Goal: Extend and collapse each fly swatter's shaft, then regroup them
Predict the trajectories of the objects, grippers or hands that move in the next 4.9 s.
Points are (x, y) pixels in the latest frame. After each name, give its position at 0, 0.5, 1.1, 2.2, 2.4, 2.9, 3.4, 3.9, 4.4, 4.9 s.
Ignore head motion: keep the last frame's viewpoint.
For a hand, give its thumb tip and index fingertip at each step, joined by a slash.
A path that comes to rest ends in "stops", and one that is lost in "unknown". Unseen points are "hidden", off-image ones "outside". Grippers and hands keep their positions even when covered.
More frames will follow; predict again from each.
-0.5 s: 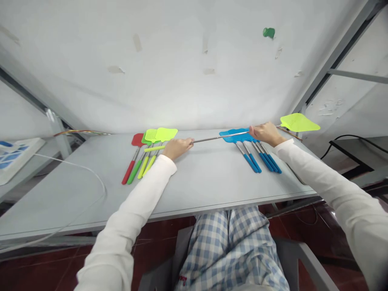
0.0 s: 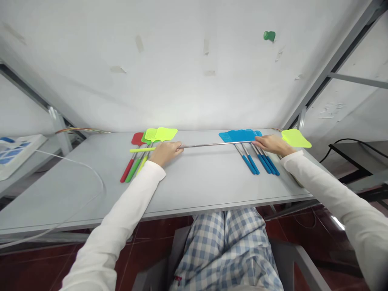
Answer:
yellow-green telescopic fly swatter: (219, 144) (220, 145) (231, 147) (242, 149) (241, 148) (215, 142) (214, 147) (203, 149) (204, 145) (206, 140)
left hand: (180, 149)/(177, 151) (184, 154)/(176, 156) (187, 154)/(178, 156) (211, 157)/(203, 155) (212, 155)/(204, 154) (184, 149)/(180, 149) (207, 150)/(203, 150) (193, 151)/(190, 151) (203, 147)/(199, 147) (207, 145)/(204, 151)
right hand: (254, 142)/(260, 145) (266, 139)/(268, 139) (244, 148)/(250, 147) (224, 153)/(230, 151) (221, 153)/(228, 150) (241, 136)/(248, 141) (218, 141)/(223, 146) (235, 135)/(237, 127) (221, 130)/(219, 132) (244, 117)/(230, 131)

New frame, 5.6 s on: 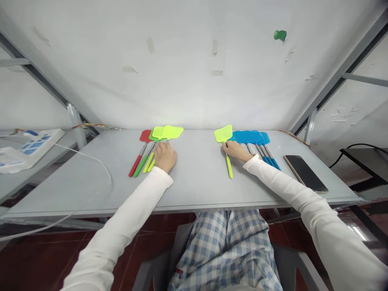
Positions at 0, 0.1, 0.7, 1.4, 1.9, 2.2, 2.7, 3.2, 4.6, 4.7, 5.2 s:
yellow-green telescopic fly swatter: (227, 150) (228, 153) (241, 156) stops
yellow-green telescopic fly swatter: (162, 148) (163, 148) (185, 144) (215, 144) (217, 143) (218, 140) (213, 131) (217, 140) (217, 137) (222, 135) (235, 133)
left hand: (176, 152)/(171, 146) (167, 152)/(162, 148) (184, 149)/(183, 145) (210, 147)/(212, 143) (216, 146)/(213, 145) (212, 144)/(209, 143) (188, 136)/(187, 138) (207, 142)/(207, 139) (188, 138)/(184, 139) stops
right hand: (224, 146)/(226, 150) (225, 146)/(228, 148) (234, 146)/(234, 141) (223, 146)/(222, 145) (227, 143)/(222, 142) (231, 140)/(225, 139) (252, 130)/(248, 129) (226, 141)/(228, 141) (240, 136)/(240, 137) (242, 135)/(241, 137) (249, 133)/(245, 135)

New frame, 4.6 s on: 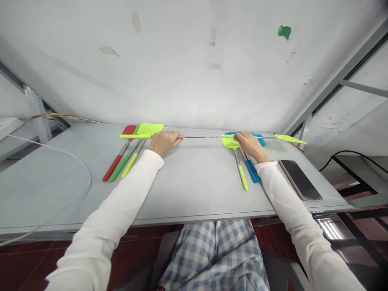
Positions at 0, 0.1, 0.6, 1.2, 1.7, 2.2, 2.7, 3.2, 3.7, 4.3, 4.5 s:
yellow-green telescopic fly swatter: (212, 137) (217, 136) (231, 134) (238, 144) (205, 136) (216, 147) (201, 137) (196, 139) (198, 141) (196, 149) (197, 149)
left hand: (179, 137)/(175, 138) (177, 137)/(173, 139) (177, 136)/(173, 138) (200, 141)/(193, 145) (166, 130)/(161, 136) (198, 142)/(191, 148) (181, 134)/(177, 138) (183, 135)/(179, 142) (189, 141)/(185, 145) (191, 152)/(187, 153) (192, 152)/(189, 153)
right hand: (236, 138)/(235, 139) (238, 137)/(237, 139) (245, 135)/(241, 137) (214, 145)/(215, 147) (232, 141)/(231, 142) (221, 148)/(217, 150) (225, 136)/(227, 128) (225, 138)/(224, 136) (223, 140)/(226, 130) (218, 153)/(218, 143) (219, 152)/(218, 141)

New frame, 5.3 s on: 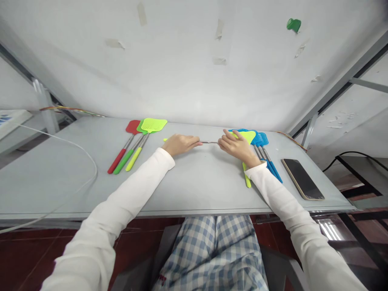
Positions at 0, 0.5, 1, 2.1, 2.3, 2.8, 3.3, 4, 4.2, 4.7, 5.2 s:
yellow-green telescopic fly swatter: (210, 142) (209, 131) (235, 147) (217, 137) (229, 142) (223, 143) (205, 134) (214, 135) (228, 142) (222, 134) (218, 138)
left hand: (200, 144)/(192, 145) (189, 134)/(182, 134) (211, 146)/(208, 143) (178, 134)/(175, 136) (191, 137)/(187, 141) (192, 142)/(190, 142) (171, 132)/(166, 136) (171, 130)/(164, 136) (180, 134)/(173, 139) (167, 129)/(161, 134) (170, 132)/(165, 135)
right hand: (223, 144)/(220, 143) (232, 134)/(229, 133) (215, 143)/(216, 146) (233, 133)/(237, 140) (223, 138)/(229, 146) (226, 138)/(231, 145) (248, 130)/(252, 140) (235, 136)/(236, 132) (218, 143)/(218, 140) (242, 131)/(247, 138) (241, 134)/(246, 144)

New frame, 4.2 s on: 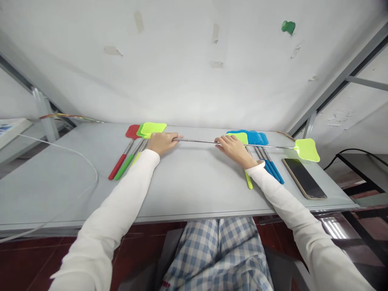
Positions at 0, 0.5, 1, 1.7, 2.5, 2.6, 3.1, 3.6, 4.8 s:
yellow-green telescopic fly swatter: (227, 143) (221, 136) (218, 140) (229, 147) (216, 147) (215, 148) (204, 141) (197, 143) (223, 154)
left hand: (180, 137)/(173, 142) (166, 132)/(160, 138) (169, 135)/(164, 139) (197, 142)/(190, 147) (195, 143)/(188, 148) (201, 146)/(192, 152) (190, 139)/(183, 144) (187, 141)/(180, 145) (224, 154)/(220, 153)
right hand: (218, 145)/(217, 142) (241, 132)/(247, 139) (240, 135)/(246, 145) (215, 144)/(222, 148) (221, 140)/(228, 149) (217, 143)/(225, 152) (222, 136)/(222, 133) (230, 130)/(227, 136) (235, 143)/(238, 136)

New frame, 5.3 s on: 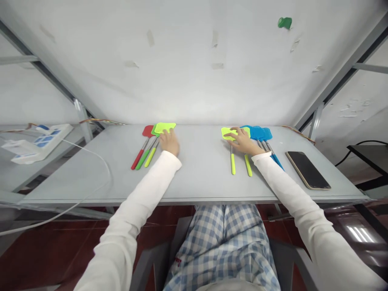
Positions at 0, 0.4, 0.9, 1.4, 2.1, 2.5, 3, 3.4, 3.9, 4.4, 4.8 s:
yellow-green telescopic fly swatter: (156, 144) (164, 144) (218, 139) (215, 143) (205, 140) (211, 143) (208, 144) (207, 141) (207, 143) (207, 145) (205, 148)
left hand: (175, 138)/(174, 132) (165, 141)/(164, 139) (219, 144)/(219, 140) (211, 145)/(210, 146) (202, 144)/(203, 144) (209, 147)/(210, 146) (206, 146)/(206, 146) (206, 145)/(210, 140) (207, 147)/(210, 143) (209, 147)/(212, 146) (209, 150)/(212, 147)
right hand: (229, 141)/(226, 137) (224, 145)/(227, 147) (224, 141)/(221, 140) (224, 142)/(224, 143) (225, 139)/(226, 140) (219, 147)/(218, 139) (225, 154)/(229, 141) (228, 137)/(228, 136) (227, 138)/(224, 139) (229, 138)/(223, 143) (226, 139)/(226, 140)

